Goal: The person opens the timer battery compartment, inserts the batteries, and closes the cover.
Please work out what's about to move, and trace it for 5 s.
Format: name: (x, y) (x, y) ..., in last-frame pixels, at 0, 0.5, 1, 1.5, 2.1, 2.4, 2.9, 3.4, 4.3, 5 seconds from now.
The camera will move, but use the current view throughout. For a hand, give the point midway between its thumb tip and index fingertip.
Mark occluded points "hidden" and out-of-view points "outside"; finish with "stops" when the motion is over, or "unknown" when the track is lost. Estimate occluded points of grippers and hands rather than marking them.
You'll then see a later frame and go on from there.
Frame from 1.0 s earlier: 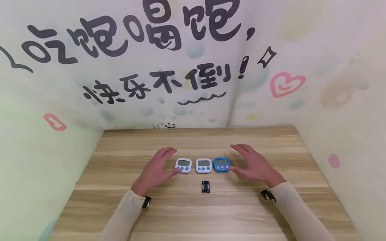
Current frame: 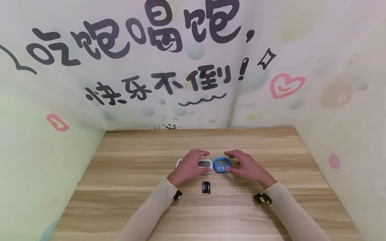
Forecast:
blue digital timer: (222, 165) (222, 165) (222, 165) (222, 165) (222, 164) (222, 164) (219, 165) (211, 166) (206, 166) (205, 165)
left hand: (209, 162) (214, 163) (217, 164) (218, 165) (218, 163) (218, 162) (214, 165) (206, 165) (202, 165) (201, 164)
right hand: (224, 162) (224, 162) (224, 164) (225, 164) (225, 163) (225, 163) (221, 165) (213, 165) (211, 165) (209, 166)

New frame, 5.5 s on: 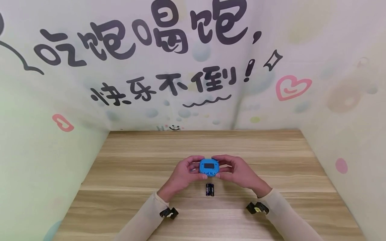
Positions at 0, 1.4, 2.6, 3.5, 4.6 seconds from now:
blue digital timer: (209, 167) (207, 184) (208, 181) (205, 173) (192, 175)
blue battery cover: (209, 173) (213, 184) (216, 182) (215, 173) (233, 165)
left hand: (205, 166) (203, 179) (205, 177) (201, 170) (188, 170)
right hand: (213, 167) (209, 183) (208, 175) (212, 170) (231, 162)

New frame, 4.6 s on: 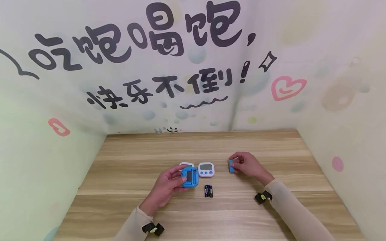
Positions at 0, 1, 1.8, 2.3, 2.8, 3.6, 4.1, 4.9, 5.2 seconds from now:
black AAA battery: (212, 191) (212, 191) (212, 191) (212, 191) (212, 191) (211, 184) (211, 174) (206, 168) (201, 172)
right hand: (229, 162) (229, 162) (213, 182) (209, 192) (210, 193) (210, 187) (210, 176) (205, 168) (200, 173)

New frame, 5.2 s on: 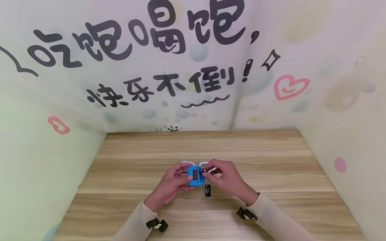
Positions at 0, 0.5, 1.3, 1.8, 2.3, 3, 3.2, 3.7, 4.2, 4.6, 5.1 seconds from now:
right hand: (201, 172) (200, 177) (199, 178) (200, 173) (201, 173) (202, 174) (203, 175) (203, 174) (217, 164) (225, 159) (230, 165)

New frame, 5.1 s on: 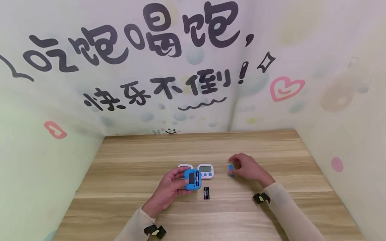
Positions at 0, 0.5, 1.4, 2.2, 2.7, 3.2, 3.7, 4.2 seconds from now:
blue battery cover: (231, 169) (231, 169) (232, 168) (231, 166) (224, 168) (212, 172) (204, 177) (204, 180)
right hand: (228, 167) (229, 170) (230, 170) (229, 167) (222, 168) (212, 170) (205, 173) (203, 175)

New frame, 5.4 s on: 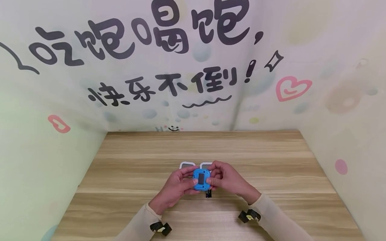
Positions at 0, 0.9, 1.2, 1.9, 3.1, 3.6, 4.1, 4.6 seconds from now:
blue digital timer: (202, 179) (202, 179) (203, 178) (203, 170) (207, 172) (220, 167) (230, 166) (229, 169)
blue battery cover: (208, 179) (208, 179) (209, 178) (209, 172) hidden hidden hidden hidden
left hand: (198, 174) (198, 173) (198, 172) (198, 168) (201, 170) (216, 166) (227, 167) (226, 170)
right hand: (205, 177) (207, 175) (207, 176) (207, 170) (209, 173) (222, 169) (232, 167) (231, 169)

